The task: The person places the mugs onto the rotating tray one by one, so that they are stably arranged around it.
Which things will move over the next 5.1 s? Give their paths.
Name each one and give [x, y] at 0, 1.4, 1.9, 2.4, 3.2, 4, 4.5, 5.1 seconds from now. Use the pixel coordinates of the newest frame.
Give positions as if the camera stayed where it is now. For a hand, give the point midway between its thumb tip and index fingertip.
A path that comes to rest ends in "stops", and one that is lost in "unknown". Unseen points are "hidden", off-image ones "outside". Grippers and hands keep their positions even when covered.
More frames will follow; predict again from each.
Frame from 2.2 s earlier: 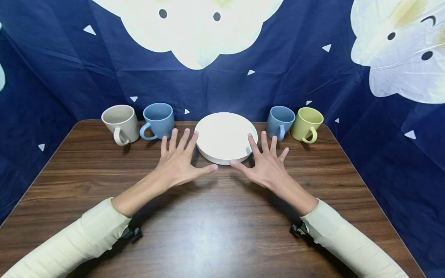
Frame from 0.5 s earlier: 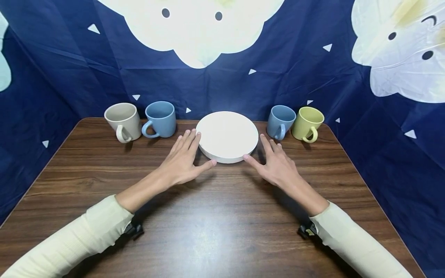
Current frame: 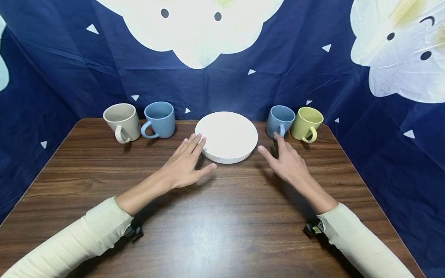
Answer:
blue mug: [280, 121] [280, 121] [280, 121] [280, 121] [277, 119] [268, 116] [258, 122] [256, 125]
right hand: [264, 138] [274, 129] [272, 130] [273, 132] [273, 132] [267, 130] [260, 136] [257, 139]

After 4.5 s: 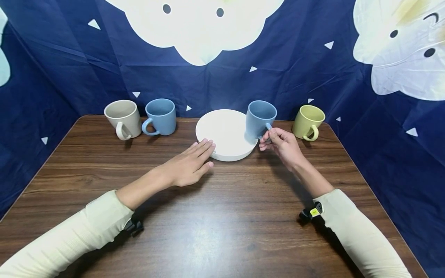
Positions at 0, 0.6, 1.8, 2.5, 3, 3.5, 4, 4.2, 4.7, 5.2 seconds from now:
blue mug: [259, 120] [257, 122] [247, 130] [240, 133] [240, 133] [240, 132] [240, 132] [237, 134] [233, 136] [231, 138]
right hand: [262, 134] [259, 137] [250, 145] [244, 146] [244, 146] [245, 142] [249, 136] [247, 136] [243, 139] [240, 144]

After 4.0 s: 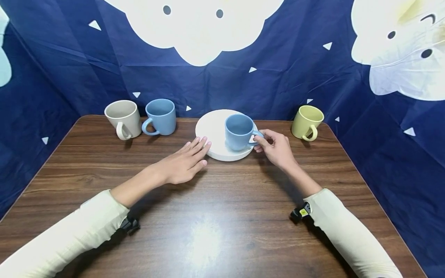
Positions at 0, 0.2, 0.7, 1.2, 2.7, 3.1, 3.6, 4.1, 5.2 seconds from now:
blue mug: [239, 132] [236, 134] [233, 136] [230, 138] [228, 137] [229, 138] [211, 132] stops
right hand: [248, 136] [246, 136] [243, 139] [239, 144] [239, 145] [242, 143] [249, 142] [252, 146] [245, 159]

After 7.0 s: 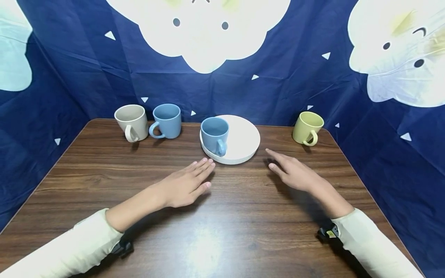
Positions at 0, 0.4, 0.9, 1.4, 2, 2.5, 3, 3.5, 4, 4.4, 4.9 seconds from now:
left hand: [206, 174] [218, 179] [228, 180] [240, 176] [248, 171] [249, 168] [244, 169] [237, 169] unknown
right hand: [263, 157] [278, 151] [294, 146] [306, 143] [312, 143] [311, 140] [308, 137] [305, 137] [300, 137] stops

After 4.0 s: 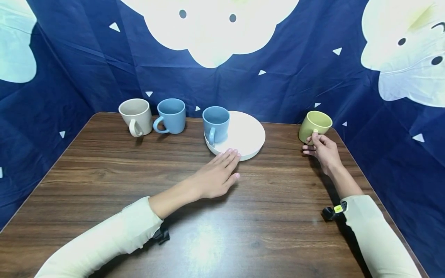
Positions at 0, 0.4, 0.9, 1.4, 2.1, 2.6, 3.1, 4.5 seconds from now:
yellow-green mug: [315, 127] [315, 126] [315, 126] [314, 126] [303, 127] [290, 123] [280, 118] [252, 122]
right hand: [306, 135] [306, 135] [307, 136] [307, 137] [299, 138] [288, 134] [279, 130] [253, 130]

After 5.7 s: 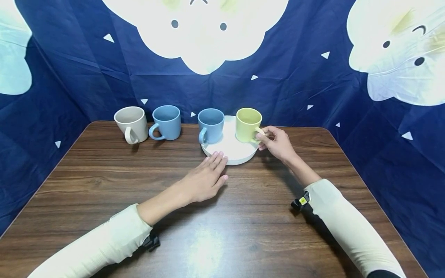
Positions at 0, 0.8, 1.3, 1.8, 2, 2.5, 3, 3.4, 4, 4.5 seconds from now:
yellow-green mug: [248, 125] [240, 122] [236, 119] stops
right hand: [251, 135] [248, 127] [244, 124] [244, 122] [243, 122] [241, 121] [241, 122] [240, 122] [251, 120] [257, 131]

